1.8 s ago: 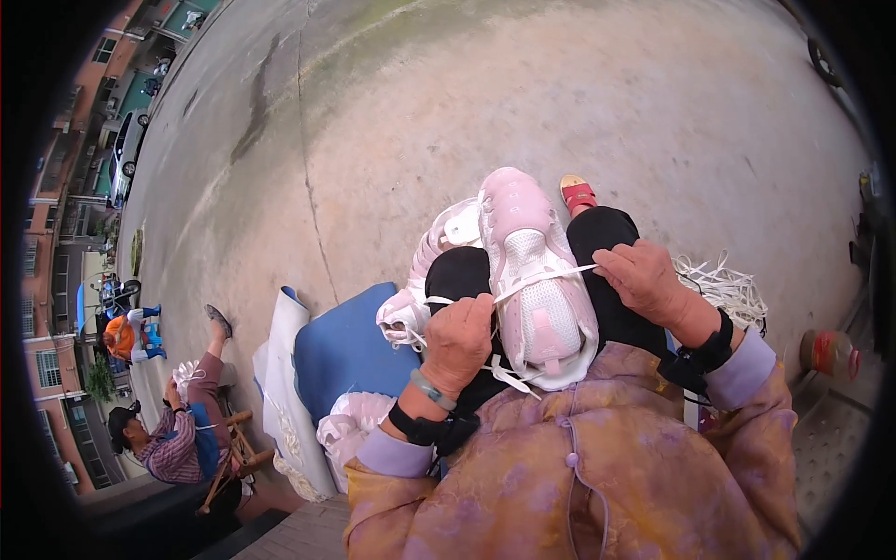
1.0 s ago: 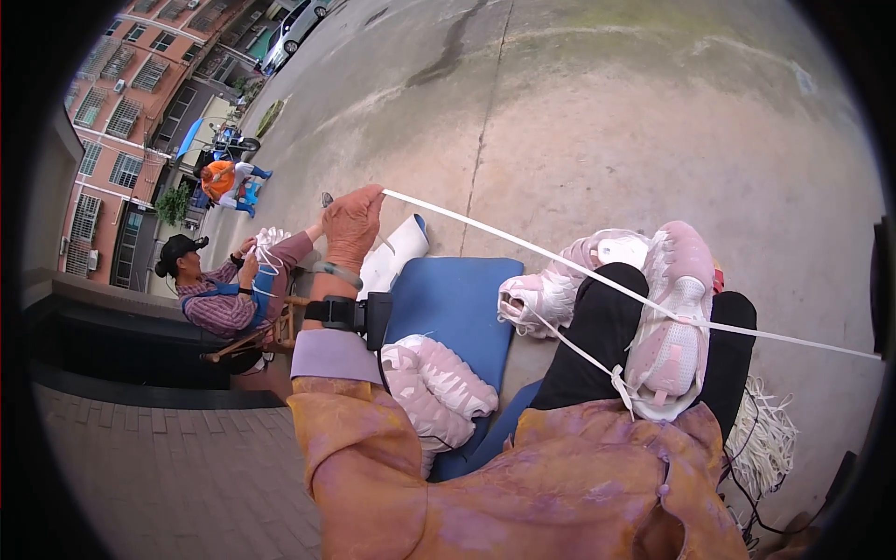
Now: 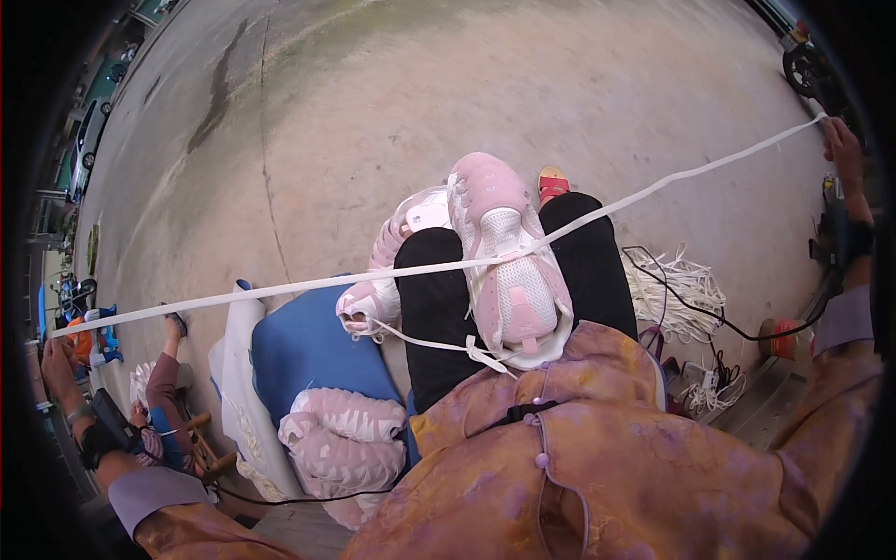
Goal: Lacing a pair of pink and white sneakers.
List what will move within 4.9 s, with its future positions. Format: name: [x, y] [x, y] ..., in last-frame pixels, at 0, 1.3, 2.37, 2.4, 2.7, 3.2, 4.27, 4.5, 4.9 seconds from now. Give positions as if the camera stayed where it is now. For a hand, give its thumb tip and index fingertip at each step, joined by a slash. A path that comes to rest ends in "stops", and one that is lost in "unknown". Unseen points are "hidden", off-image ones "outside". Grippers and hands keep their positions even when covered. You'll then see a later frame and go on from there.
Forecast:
white shoelace: [514, 255] [524, 243] [491, 257] [491, 257] [487, 256] [488, 248] [487, 258] [485, 259] [489, 251]
left hand: [77, 308]/[85, 319] [522, 288]/[511, 281] [474, 267]/[477, 263] [473, 265]/[477, 262] [482, 256]/[486, 258] [496, 258]/[490, 259] [504, 291]/[484, 246] [493, 289]/[477, 271] [488, 275]/[486, 264]
right hand: [814, 121]/[814, 134] [539, 241]/[542, 244] [522, 302]/[512, 270] [521, 301]/[513, 269] [523, 296]/[511, 264] [526, 293]/[511, 256] [519, 278]/[507, 255] [509, 274]/[506, 255] [507, 274]/[503, 256]

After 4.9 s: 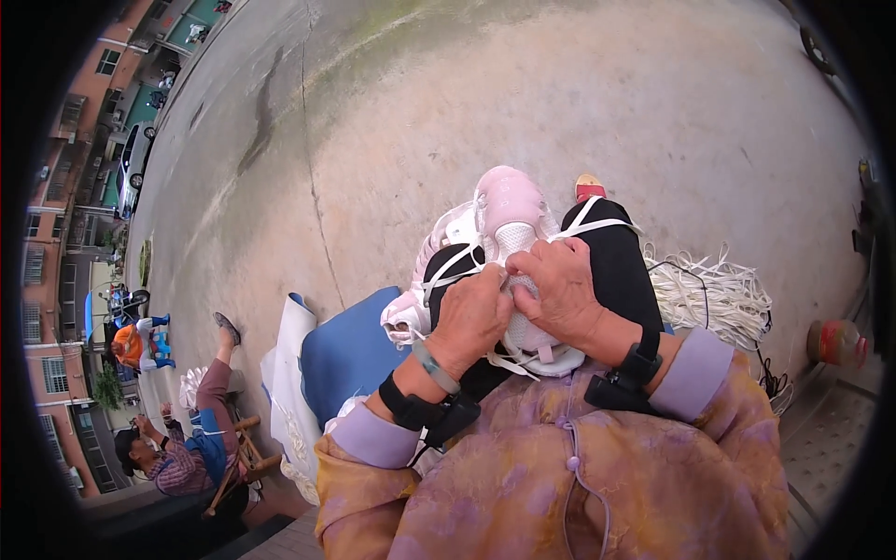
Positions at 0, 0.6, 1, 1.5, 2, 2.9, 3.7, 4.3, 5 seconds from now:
white shoelace: [501, 266] [500, 267] [509, 264] [540, 269] [523, 281] [518, 282] [512, 281] [520, 282] [520, 282]
left hand: [502, 290]/[499, 279] [499, 286]/[505, 275] [508, 283]/[509, 277] [511, 302]/[486, 257] [468, 251]/[446, 224] [478, 285]/[478, 273] [455, 226]/[448, 218] [296, 270]/[303, 267] [267, 397]/[270, 391]
right hand: [521, 287]/[514, 270] [523, 276]/[518, 264] [527, 282]/[526, 279] [707, 337]/[714, 341] [639, 306]/[638, 284] [649, 327]/[651, 332] [532, 225]/[528, 210] [601, 122]/[605, 126] [560, 62]/[566, 66]

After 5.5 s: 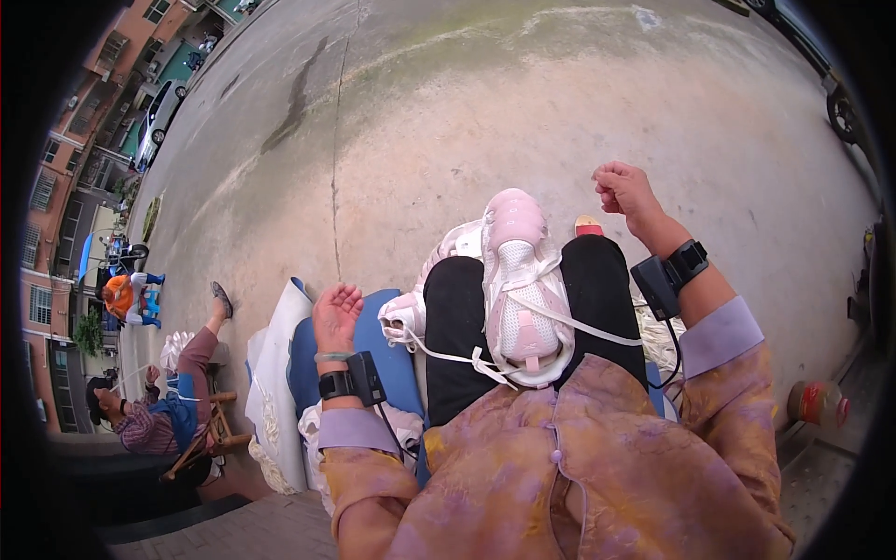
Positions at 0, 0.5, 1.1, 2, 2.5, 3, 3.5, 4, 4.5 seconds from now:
white shoelace: [521, 290] [521, 290] [535, 288] [540, 291] [549, 273] [541, 286] [498, 282] [527, 272] [527, 275]
left hand: [334, 287]/[340, 285] [533, 287]/[483, 228] [537, 290]/[495, 227] [525, 290]/[508, 225] [538, 284]/[533, 285] [516, 339]/[502, 342] [364, 378]/[358, 385] [495, 294]/[488, 298] [502, 301]/[495, 305]
right hand: [595, 175]/[595, 179] [548, 338]/[545, 269] [557, 302]/[553, 267] [562, 297]/[552, 284] [566, 280]/[558, 278] [563, 299]/[567, 259] [564, 265]/[566, 240] [557, 243]/[555, 248] [557, 215]/[556, 237]

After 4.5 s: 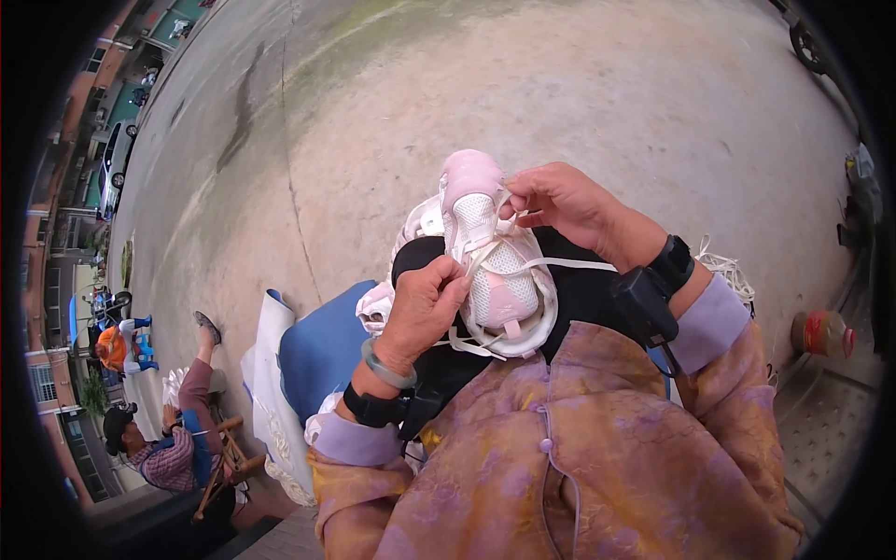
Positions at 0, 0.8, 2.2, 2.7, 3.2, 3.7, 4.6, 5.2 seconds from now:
white shoelace: [487, 246] [479, 257] [469, 270] stops
left hand: [466, 280]/[459, 285] [352, 373]/[356, 383] [413, 379]/[389, 338] [406, 377]/[391, 347] [412, 378]/[402, 363] [347, 203]/[362, 197] [408, 187]/[409, 187] [405, 241]/[412, 246]
right hand: [508, 175]/[511, 200] [599, 106]/[572, 118] [263, 161]/[269, 202] [267, 185]/[281, 223] [278, 213]/[303, 247] [395, 141]/[394, 167] [473, 218]/[441, 241] [532, 173]/[525, 182]

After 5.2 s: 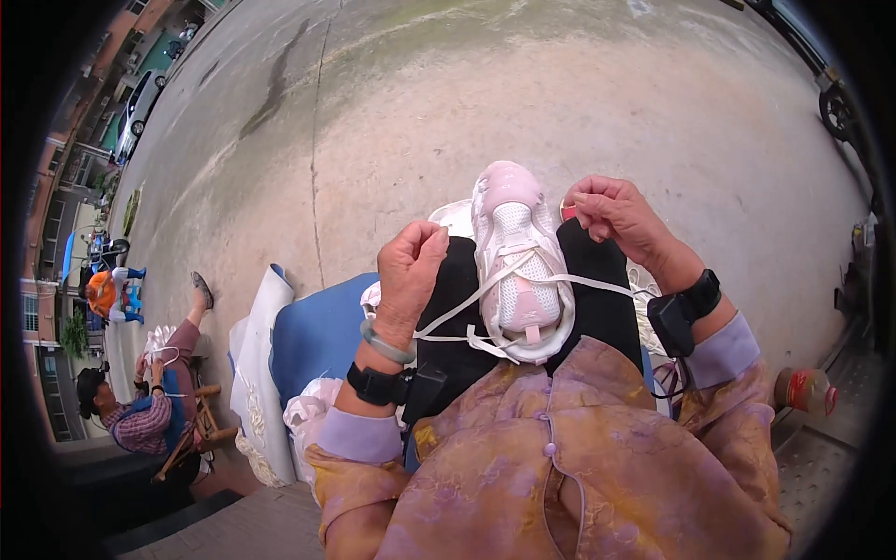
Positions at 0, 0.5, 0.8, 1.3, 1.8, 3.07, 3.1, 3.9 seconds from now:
white shoelace: [515, 267] [525, 260] [510, 272] [495, 275] [479, 266] [539, 236] [542, 235] [543, 250]
left hand: [450, 234]/[454, 240] [490, 300]/[486, 274] [481, 306]/[482, 284] [457, 308]/[463, 276] [437, 297]/[433, 289] [495, 262]/[503, 256] [495, 260]/[503, 252] [498, 261]/[500, 240]
right hand: [581, 195]/[572, 203] [571, 261]/[568, 252] [560, 316]/[540, 299] [576, 284]/[561, 257] [510, 248]/[497, 231] [687, 184]/[676, 179] [682, 189]/[672, 185] [641, 244]/[643, 232]

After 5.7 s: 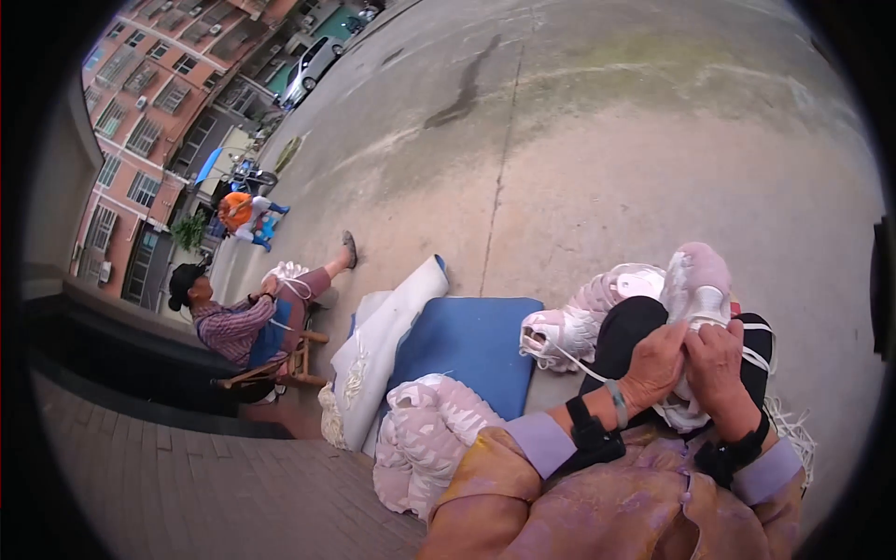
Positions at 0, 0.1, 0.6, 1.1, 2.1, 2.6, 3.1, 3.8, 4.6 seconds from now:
white shoelace: [708, 323] [711, 324] [691, 342] [707, 343] [715, 344] [709, 345] [696, 348] [727, 336] [719, 325]
left hand: [672, 342]/[677, 315] [686, 346]/[685, 311] [676, 341]/[671, 323] [677, 346]/[683, 327] [686, 334]/[685, 332] [695, 349]/[694, 344] [696, 355]/[697, 350] [693, 359]/[701, 337] [696, 353]/[702, 340]
right hand: [681, 343]/[681, 342] [704, 356]/[708, 360] [788, 453]/[790, 458] [726, 379]/[733, 365] [734, 375]/[739, 376] [741, 369]/[740, 355] unknown

